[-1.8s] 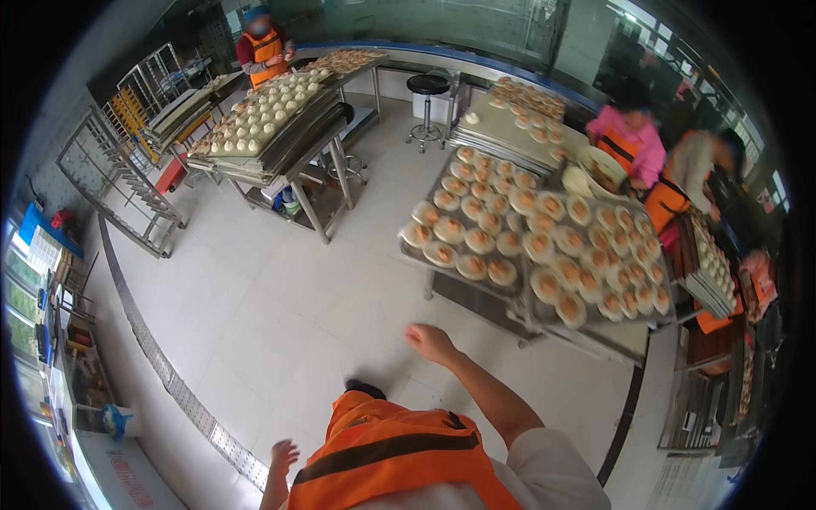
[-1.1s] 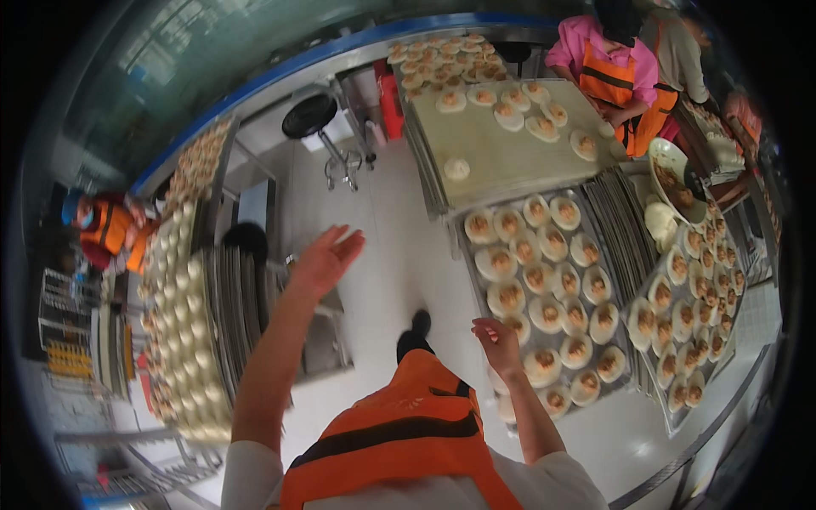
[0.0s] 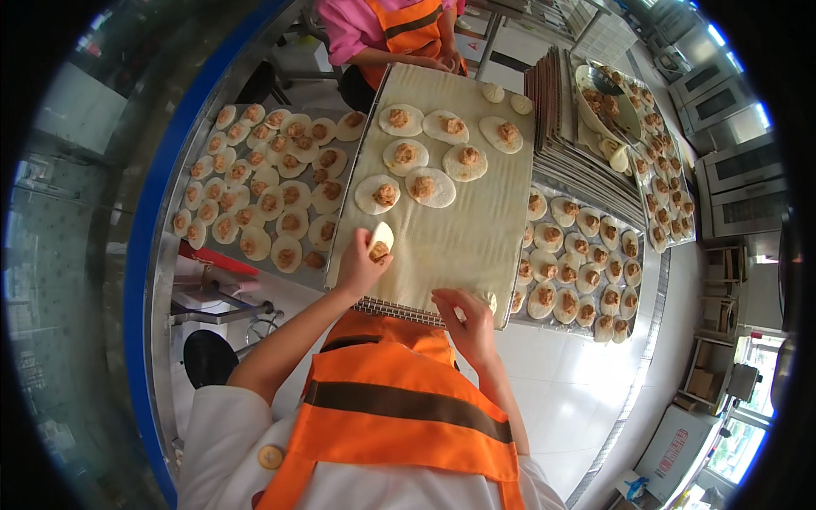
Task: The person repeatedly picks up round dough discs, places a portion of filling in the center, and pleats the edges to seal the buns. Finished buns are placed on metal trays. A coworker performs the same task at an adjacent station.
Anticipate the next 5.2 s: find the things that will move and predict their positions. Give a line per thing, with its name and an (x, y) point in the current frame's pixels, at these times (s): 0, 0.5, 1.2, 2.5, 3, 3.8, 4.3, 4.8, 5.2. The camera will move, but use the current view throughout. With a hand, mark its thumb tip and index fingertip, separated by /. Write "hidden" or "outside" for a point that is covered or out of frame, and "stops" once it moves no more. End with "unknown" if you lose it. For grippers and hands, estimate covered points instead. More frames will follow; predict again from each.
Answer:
filled dough wrapper bun: (380, 242) (377, 277) (349, 306) (328, 297) (329, 313) (328, 315) (330, 305) (328, 318) (331, 310)
left hand: (391, 255)/(370, 238) (379, 271)/(387, 262) (367, 289)/(375, 283) (341, 290)/(357, 273) (338, 309)/(355, 299) (331, 309)/(352, 297) (332, 290)/(351, 279) (339, 306)/(355, 301) (339, 298)/(359, 291)
right hand: (441, 302)/(438, 293) (398, 282)/(401, 274) (365, 306)/(362, 291) (343, 305)/(354, 296) (343, 312)/(347, 303) (336, 311)/(338, 304) (342, 307)/(347, 302) (335, 312)/(342, 309) (336, 308)/(348, 300)

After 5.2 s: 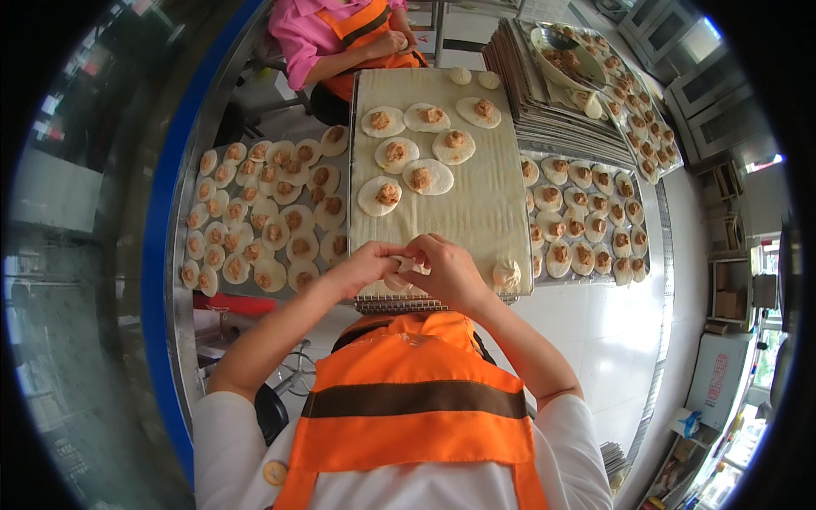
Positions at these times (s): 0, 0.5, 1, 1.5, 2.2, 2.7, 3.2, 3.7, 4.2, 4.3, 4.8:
filled dough wrapper bun: (402, 272) (392, 278) (388, 290) (383, 291) (398, 298) (414, 300) (424, 306) (440, 303) (463, 276) (459, 270) (462, 269)
left hand: (398, 267)/(415, 257) (376, 234)/(417, 263) (391, 231)/(428, 278) (390, 234)/(423, 289) (399, 251)/(435, 277) (418, 261)/(444, 288) (421, 258)/(450, 288) (434, 262)/(458, 299) (419, 238)/(429, 238) (384, 214)/(380, 207) (383, 198)/(362, 181)
right hand: (405, 270)/(415, 260) (406, 282)/(408, 275) (407, 285)/(407, 274) (413, 290)/(404, 284) (414, 306)/(416, 292) (428, 309)/(431, 298) (434, 306)/(439, 301) (445, 316)/(446, 309) (457, 289)/(462, 265) (452, 284)/(458, 260) (510, 284)/(518, 260)

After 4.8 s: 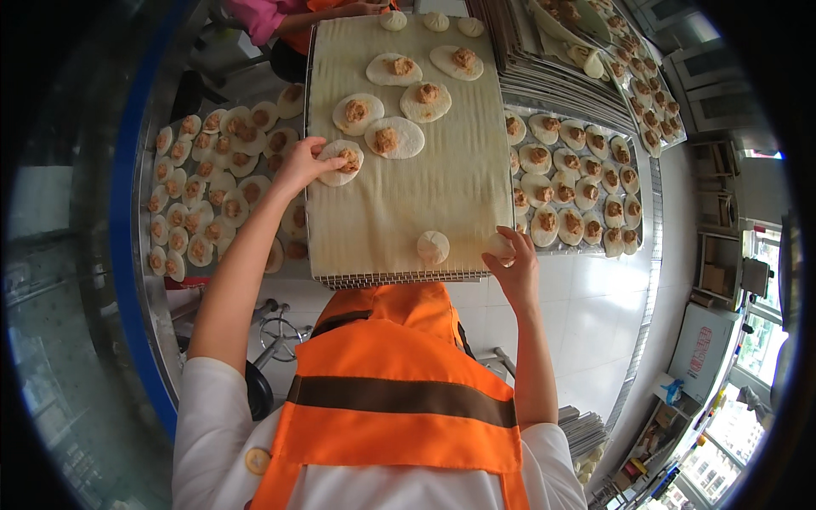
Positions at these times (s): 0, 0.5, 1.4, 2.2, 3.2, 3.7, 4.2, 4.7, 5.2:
filled dough wrapper bun: (339, 162) (356, 162) (354, 256) (346, 282) (358, 270) (349, 250) (361, 243) (360, 244) (353, 250)
left hand: (345, 162)/(323, 144) (361, 186)/(347, 155) (354, 249)/(359, 227) (361, 275)/(371, 247) (367, 269)/(381, 250) (360, 254)/(377, 230) (358, 236)/(374, 223) (364, 239)/(379, 225) (358, 227)/(375, 224)
right hand: (489, 256)/(499, 230) (478, 249)/(489, 222) (375, 254)/(375, 237) (364, 282)/(346, 266) (368, 265)/(367, 254) (369, 254)/(369, 245) (377, 239)/(379, 232) (374, 240)/(375, 230) (368, 243)/(373, 234)

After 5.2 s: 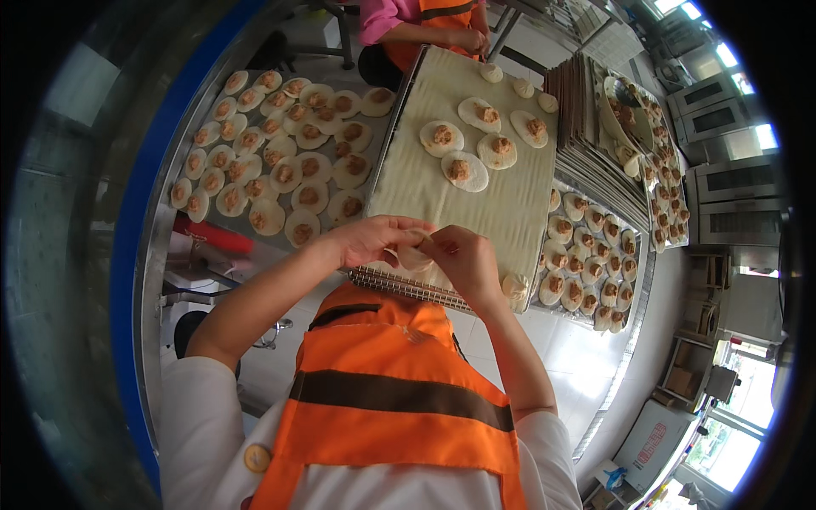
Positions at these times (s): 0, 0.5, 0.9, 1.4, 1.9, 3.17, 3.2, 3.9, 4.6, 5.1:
filled dough wrapper bun: (413, 250) (408, 251) (405, 265) (397, 273) (397, 276) (422, 283) (423, 283) (423, 274) (423, 260) (426, 258)
left hand: (421, 232)/(431, 236) (391, 202)/(428, 237) (397, 208)/(425, 257) (407, 211)/(431, 275) (409, 215)/(435, 265) (419, 228)/(445, 267) (422, 229)/(446, 270) (419, 228)/(446, 265) (396, 187)/(405, 194) (465, 176)/(451, 171)
right hand: (428, 248)/(433, 243) (418, 252)/(422, 246) (418, 269)/(415, 258) (419, 276)/(416, 273) (416, 281)/(407, 270) (427, 288)/(430, 277) (426, 290)/(430, 278) (428, 288)/(427, 281) (417, 271)/(427, 241) (420, 271)/(430, 253)

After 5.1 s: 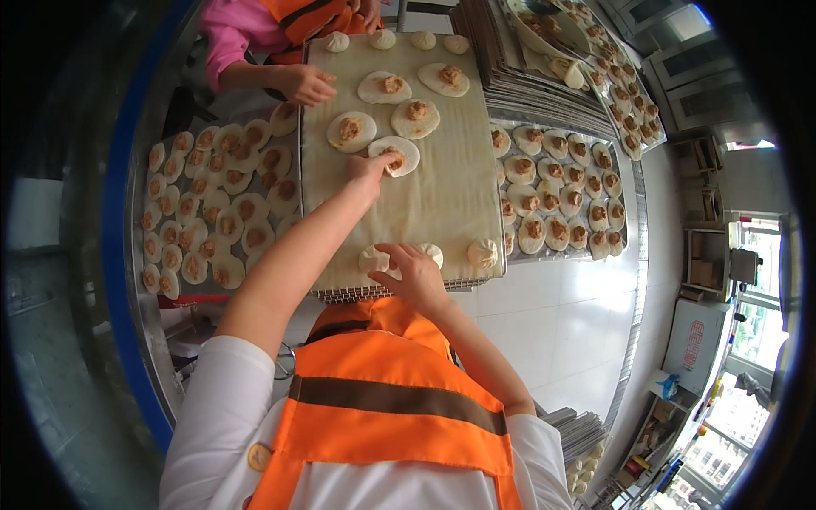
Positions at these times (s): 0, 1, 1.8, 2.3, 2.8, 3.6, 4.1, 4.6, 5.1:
filled dough wrapper bun: (394, 156) (346, 248) (338, 279) (334, 261) (335, 245) (346, 256) (350, 261) (350, 262) (339, 245)
left hand: (396, 155)/(382, 155) (350, 237)/(357, 228) (357, 268)/(366, 259) (345, 251)/(360, 232) (345, 245)/(355, 220) (350, 244)/(364, 224) (358, 261)/(371, 238) (358, 264)/(376, 244) (310, 209)/(358, 207)
right hand: (376, 274)/(380, 252) (368, 237)/(367, 230) (353, 263)/(340, 248) (356, 252)/(360, 239) (362, 253)/(364, 236) (366, 254)/(368, 236) (360, 257)/(358, 245) (362, 266)/(362, 252) (353, 239)/(359, 229)

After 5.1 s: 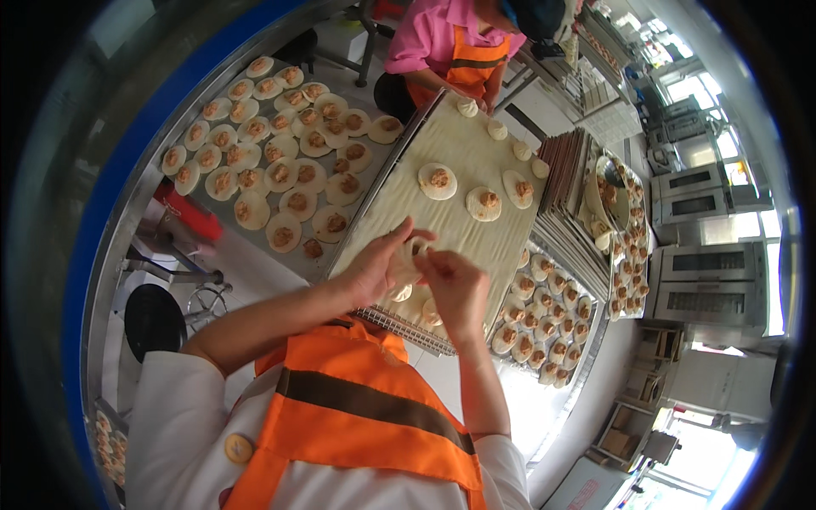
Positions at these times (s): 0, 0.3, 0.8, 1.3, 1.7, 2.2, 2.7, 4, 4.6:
filled dough wrapper bun: (409, 258) (400, 263) (382, 285) (380, 290) (384, 292) (391, 300) (399, 293) (405, 301) (394, 293)
left hand: (401, 217)/(435, 241) (385, 214)/(417, 250) (401, 225)/(412, 284) (409, 234)/(409, 303) (396, 233)/(409, 288) (391, 246)/(415, 284) (395, 247)/(418, 278) (412, 249)/(428, 285) (395, 240)/(417, 270)
right hand: (420, 260)/(426, 256) (410, 265)/(416, 258) (395, 296)/(391, 283) (400, 294)/(398, 287) (394, 306)/(393, 293) (397, 306)/(402, 295) (408, 301)/(415, 291) (410, 304)/(414, 292) (395, 294)/(399, 283)

